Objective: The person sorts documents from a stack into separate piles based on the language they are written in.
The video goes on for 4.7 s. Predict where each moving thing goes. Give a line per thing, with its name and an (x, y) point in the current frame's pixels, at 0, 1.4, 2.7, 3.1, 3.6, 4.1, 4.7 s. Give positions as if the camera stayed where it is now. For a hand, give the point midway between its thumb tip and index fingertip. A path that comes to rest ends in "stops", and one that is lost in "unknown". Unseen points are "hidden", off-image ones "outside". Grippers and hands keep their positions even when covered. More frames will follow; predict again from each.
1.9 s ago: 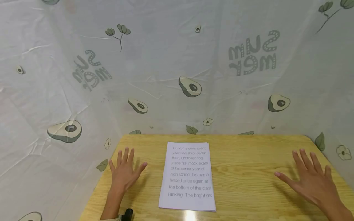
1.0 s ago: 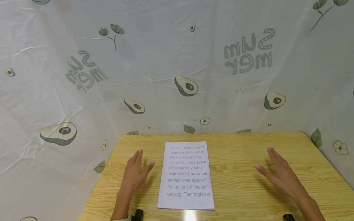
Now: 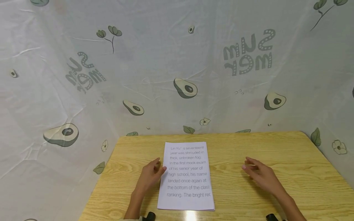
stack of printed papers: (186, 174) (211, 172) (215, 172) stops
white sheet with English text: (186, 174) (211, 172) (215, 171) (215, 171) (215, 171) (214, 170) (213, 168)
left hand: (166, 163) (190, 161) (194, 163) (195, 162) (194, 163) (193, 161) (191, 160)
right hand: (247, 162) (239, 166) (238, 168) (237, 167) (239, 168) (239, 166) (239, 163)

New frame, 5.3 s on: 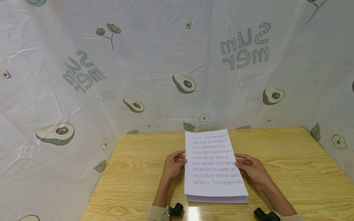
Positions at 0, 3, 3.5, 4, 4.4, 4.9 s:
white sheet with English text: (212, 162) (266, 164) (269, 165) (270, 168) stops
left hand: (189, 156) (240, 157) (244, 158) (244, 158) (233, 154) (210, 154)

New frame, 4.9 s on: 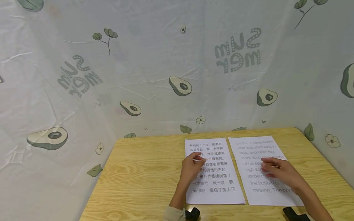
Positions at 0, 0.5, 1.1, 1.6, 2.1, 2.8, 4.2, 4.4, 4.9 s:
white sheet with Chinese text: (212, 169) (212, 169) (212, 169) (212, 169) (212, 169) (212, 168) (210, 166) (208, 166) (198, 167)
left hand: (207, 156) (192, 156) (187, 158) (190, 160) (190, 161) (190, 160) (187, 159) (186, 159) (178, 160)
right hand: (265, 162) (246, 160) (237, 162) (236, 163) (235, 163) (234, 163) (235, 162) (233, 162) (224, 163)

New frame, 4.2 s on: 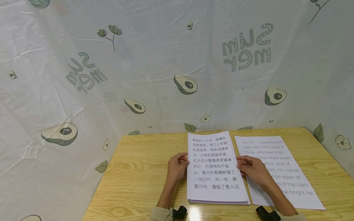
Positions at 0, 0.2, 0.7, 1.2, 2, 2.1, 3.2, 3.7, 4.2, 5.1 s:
white sheet with Chinese text: (214, 166) (212, 166) (202, 167) (196, 167) (184, 167) (181, 167) (166, 168) stops
left hand: (192, 158) (190, 158) (182, 158) (177, 159) (165, 160) (163, 160) (149, 161) (149, 162) (150, 161) (178, 159)
right hand: (240, 162) (238, 162) (229, 162) (223, 162) (210, 163) (207, 163) (191, 165) (191, 165) (195, 165) (218, 162)

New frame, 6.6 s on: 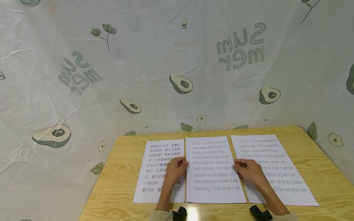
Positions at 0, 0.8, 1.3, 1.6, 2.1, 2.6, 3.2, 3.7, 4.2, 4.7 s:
white sheet with English text: (213, 168) (213, 168) (213, 167) (213, 167) (214, 165) (222, 164) (242, 165) (255, 164) (264, 164) (270, 165)
left hand: (191, 161) (192, 160) (192, 161) (191, 160) (191, 159) (199, 159) (217, 158) (228, 157) (237, 157) (243, 158)
right hand: (237, 163) (236, 161) (236, 162) (236, 161) (238, 160) (248, 159) (268, 160) (278, 158) (288, 160) (295, 161)

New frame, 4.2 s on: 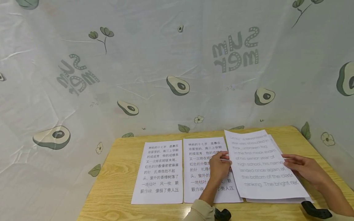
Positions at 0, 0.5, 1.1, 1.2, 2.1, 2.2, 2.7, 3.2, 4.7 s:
white sheet with English text: (259, 163) (265, 164) (266, 167) stops
left hand: (233, 157) (240, 158) (241, 159) (242, 159) (219, 157) (214, 157) (196, 157) (187, 159) (189, 161)
right hand: (282, 159) (289, 159) (292, 161) (292, 161) (262, 159) (255, 159) (239, 161) (235, 163) (234, 164)

